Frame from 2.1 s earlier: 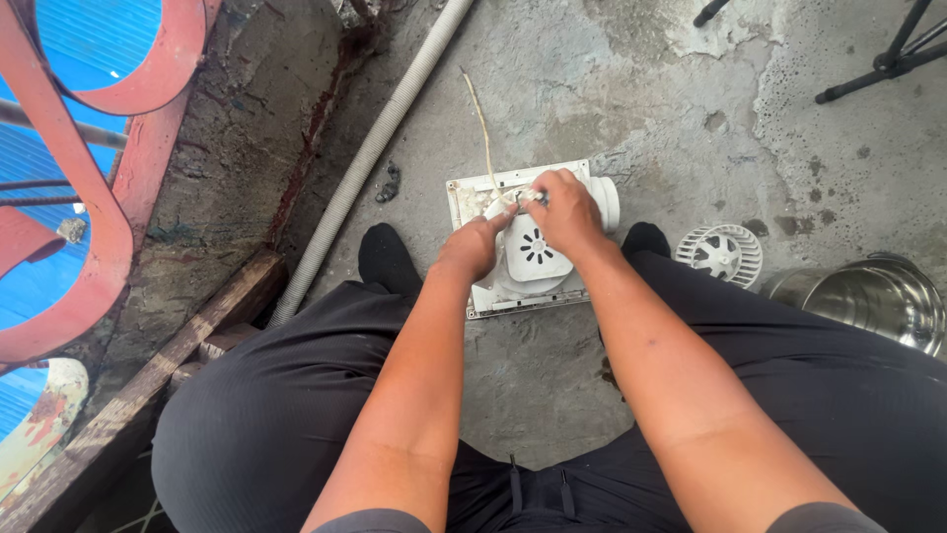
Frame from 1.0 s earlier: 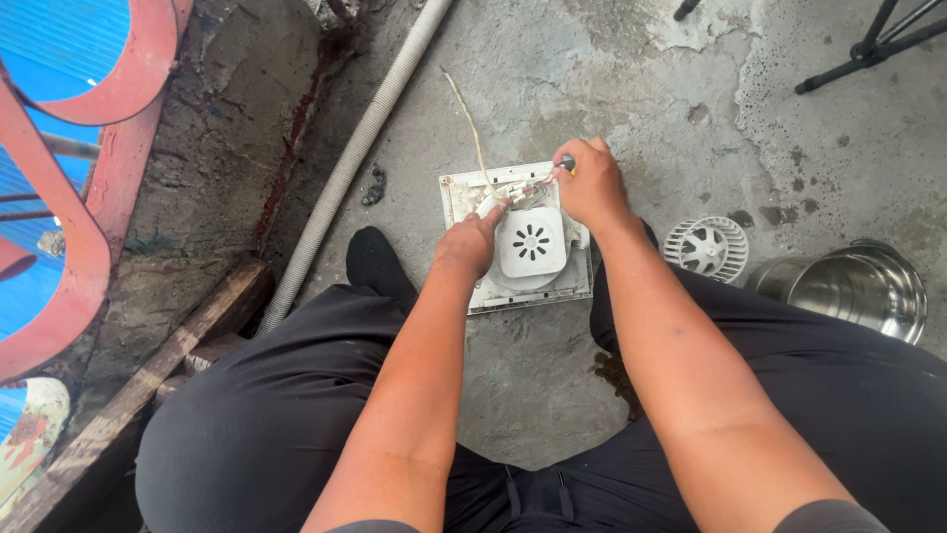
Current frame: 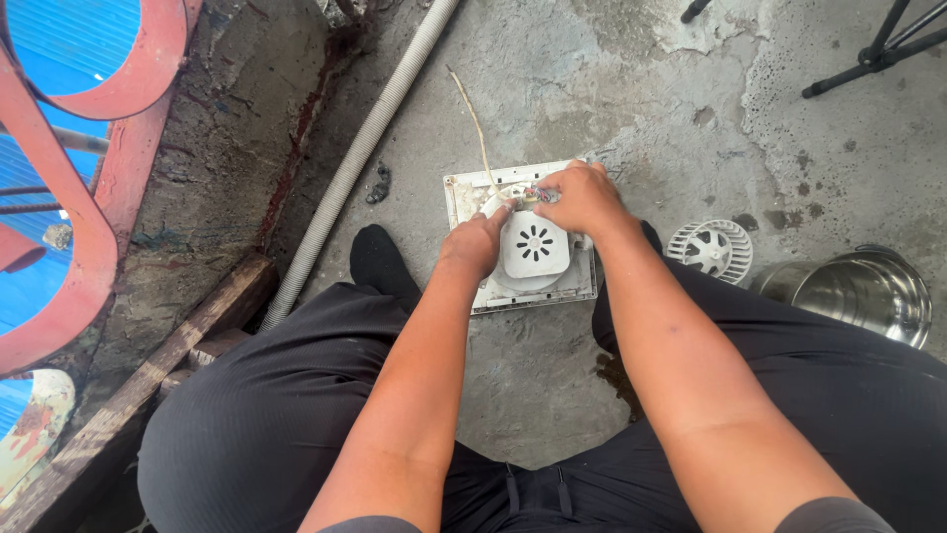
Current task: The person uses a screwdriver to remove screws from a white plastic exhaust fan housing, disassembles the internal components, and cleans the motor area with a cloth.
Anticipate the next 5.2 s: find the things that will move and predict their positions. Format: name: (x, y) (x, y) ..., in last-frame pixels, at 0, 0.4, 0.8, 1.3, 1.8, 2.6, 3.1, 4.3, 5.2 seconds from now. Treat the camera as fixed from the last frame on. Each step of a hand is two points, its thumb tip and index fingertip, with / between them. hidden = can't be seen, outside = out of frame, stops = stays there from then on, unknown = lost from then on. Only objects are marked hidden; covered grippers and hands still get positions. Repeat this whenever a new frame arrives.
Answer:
black screwdriver with yellow cap: (570, 178) (547, 192) (555, 191) (555, 187) (558, 186) (599, 170) (571, 175) (547, 173) (557, 161)
left hand: (483, 236)/(513, 201) (484, 236)/(514, 200) (490, 236)/(513, 203) (466, 235)/(475, 215) (472, 245)/(483, 212) (508, 205)/(530, 175) (500, 206)/(515, 185) (500, 220)/(521, 186) (514, 232)/(517, 197)
right hand: (539, 213)/(543, 186) (545, 209)/(533, 198) (540, 207)/(532, 188) (536, 203)/(549, 191) (544, 204)/(546, 184) (572, 227)/(570, 190) (559, 165)/(556, 154) (526, 172)/(538, 164) (537, 159)/(545, 157)

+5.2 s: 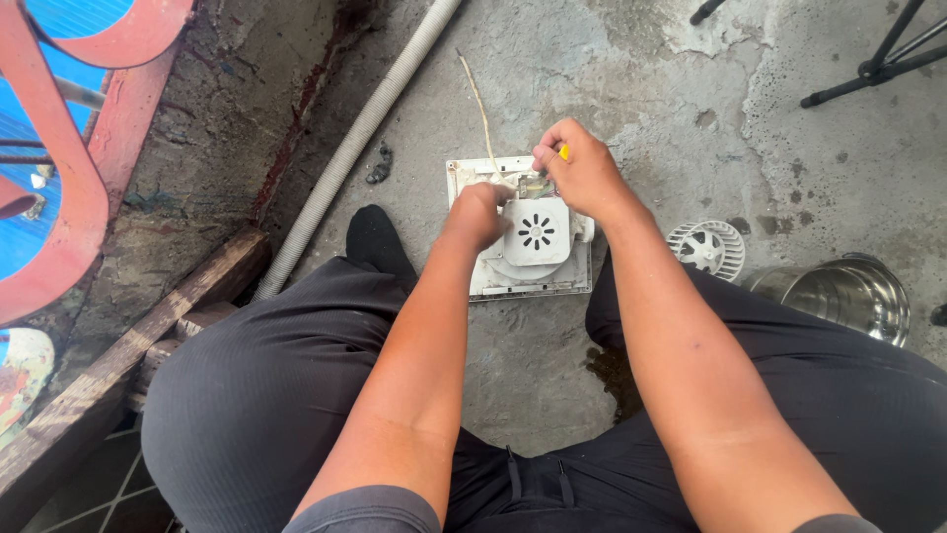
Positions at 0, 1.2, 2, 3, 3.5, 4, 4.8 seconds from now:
black screwdriver with yellow cap: (558, 157) (522, 185) (522, 187) (528, 182) (524, 176) (519, 174) (530, 177)
left hand: (507, 226)/(512, 192) (497, 207)/(517, 179) stops
right hand: (539, 153)/(547, 152) (518, 173)/(546, 181) (539, 176)/(541, 152) (546, 180)/(530, 144) (541, 158)/(537, 138) (520, 161)/(536, 139) (533, 183)/(513, 148)

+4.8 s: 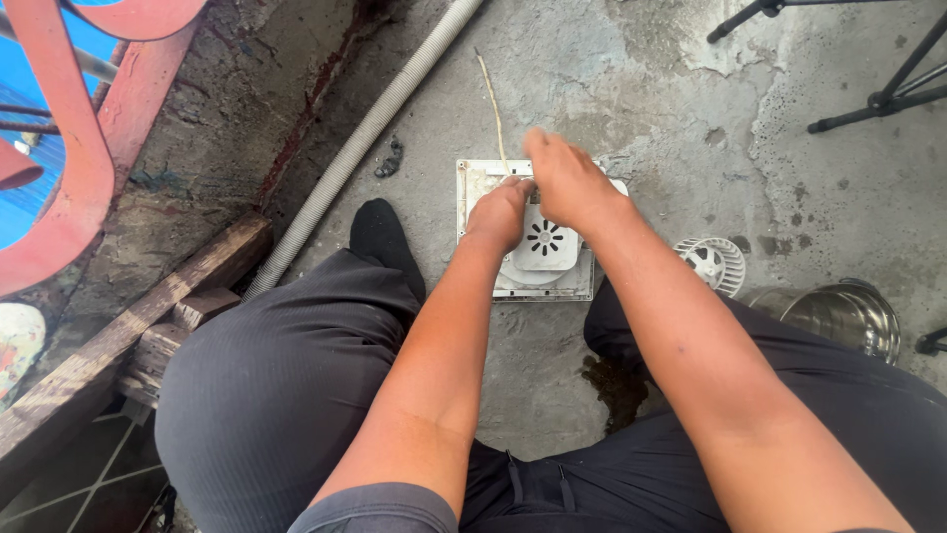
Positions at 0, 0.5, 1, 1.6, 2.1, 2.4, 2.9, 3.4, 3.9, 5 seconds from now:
black screwdriver with yellow cap: (549, 185) (557, 188) (569, 190) (579, 197) (576, 197) (572, 195) (565, 204) hidden hidden hidden
left hand: (512, 211)/(534, 185) (544, 203)/(536, 189) (520, 204)/(529, 195) (527, 204)/(531, 203) (526, 189)/(519, 186) (533, 209)/(533, 197) (522, 213)/(533, 202) (517, 210)/(532, 206) (521, 212)/(532, 205) (527, 215)/(531, 199)
right hand: (551, 191)/(535, 154) (584, 179)/(565, 169) (577, 195)/(553, 191) (584, 204)/(569, 188) (578, 206)/(566, 190) (570, 203)/(565, 186) (570, 215)/(577, 204) (552, 203)/(551, 201) (553, 192)/(566, 206) (555, 211)/(526, 173)

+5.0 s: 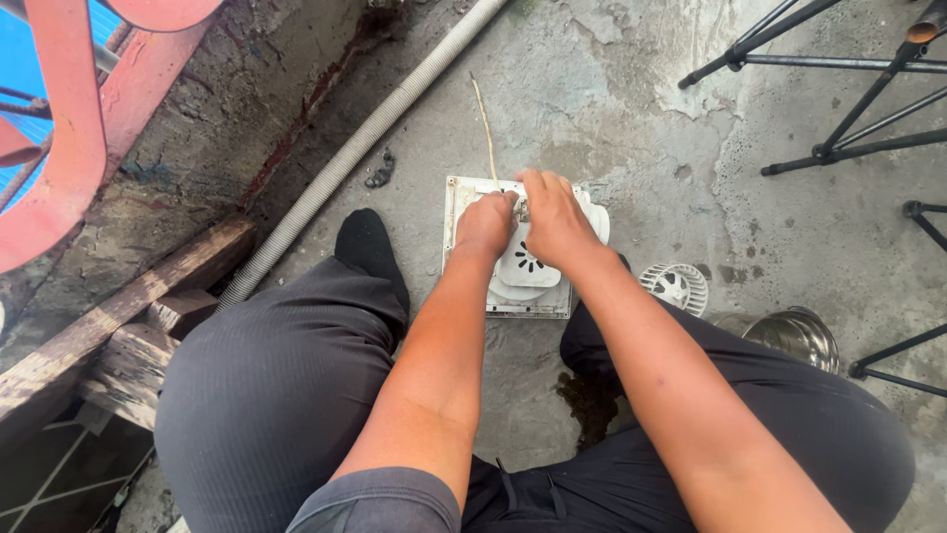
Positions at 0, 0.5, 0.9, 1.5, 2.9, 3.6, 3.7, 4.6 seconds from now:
black screwdriver with yellow cap: hidden hidden hidden hidden (647, 208) hidden hidden (547, 269)
left hand: (508, 222)/(512, 207) (502, 220)/(522, 208) (507, 220)/(514, 219) (518, 223)/(511, 218) (514, 198)/(515, 201) (524, 203)/(526, 207) (526, 202)/(527, 209) (518, 219)/(523, 223)
right hand: (542, 220)/(520, 181) (538, 225)/(524, 186) (541, 228)/(528, 193) (536, 228)/(533, 191) (650, 218)/(652, 201) (582, 210)/(580, 204) (580, 212)/(577, 206) (548, 229)/(549, 200)

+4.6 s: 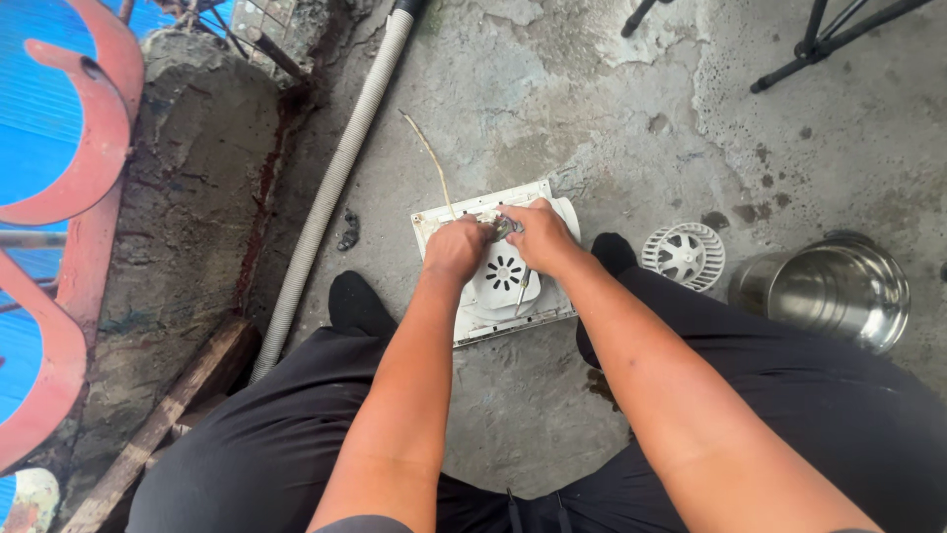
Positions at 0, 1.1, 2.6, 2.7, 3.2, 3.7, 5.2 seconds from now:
black screwdriver with yellow cap: (525, 278) (523, 287) (707, 167) (680, 164) hidden hidden hidden
small metal screws: hidden hidden (479, 204) (494, 212) (457, 139) (452, 116) (629, 151)
left hand: (480, 240)/(488, 241) (500, 228)/(490, 229) (489, 178)/(502, 150) (496, 193)/(507, 151) (451, 116)/(453, 94) (432, 83)/(463, 89) (612, 136)/(622, 128)
right hand: (510, 240)/(499, 211) (521, 241)/(509, 237) (719, 113)/(738, 91) (686, 115)/(706, 95) (580, 87)/(555, 84) (522, 179)/(536, 160) (662, 152)/(650, 131)

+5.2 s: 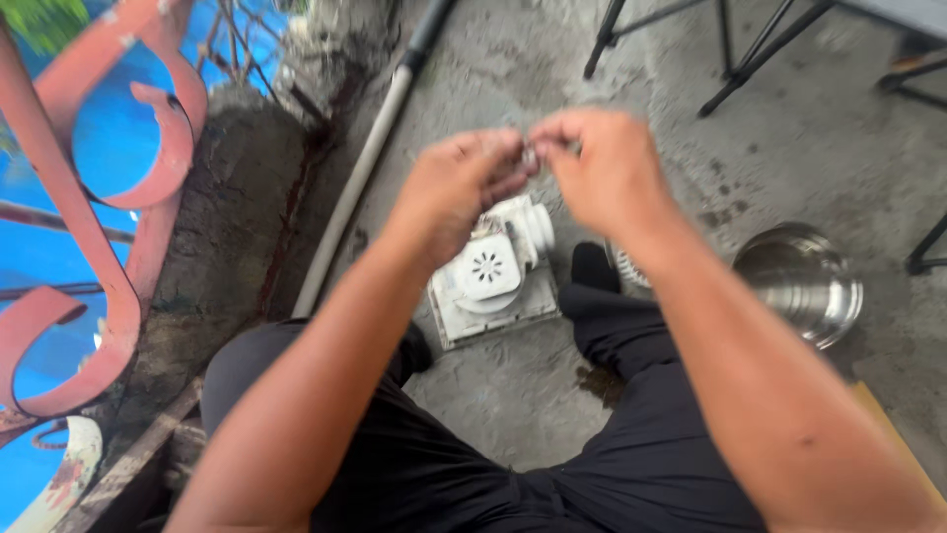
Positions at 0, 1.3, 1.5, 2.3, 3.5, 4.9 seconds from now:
black screwdriver with yellow cap: hidden (723, 96) (723, 98) (709, 107) (548, 322) (540, 304)
small metal screws: (525, 154) hidden hidden outside hidden hidden
left hand: (505, 139)/(520, 141) outside outside unknown
right hand: (538, 147)/(531, 136) (796, 34)/(819, 25) (793, 37)/(817, 28) (775, 45)/(800, 32) (546, 344)/(542, 329) (539, 339)/(537, 330)

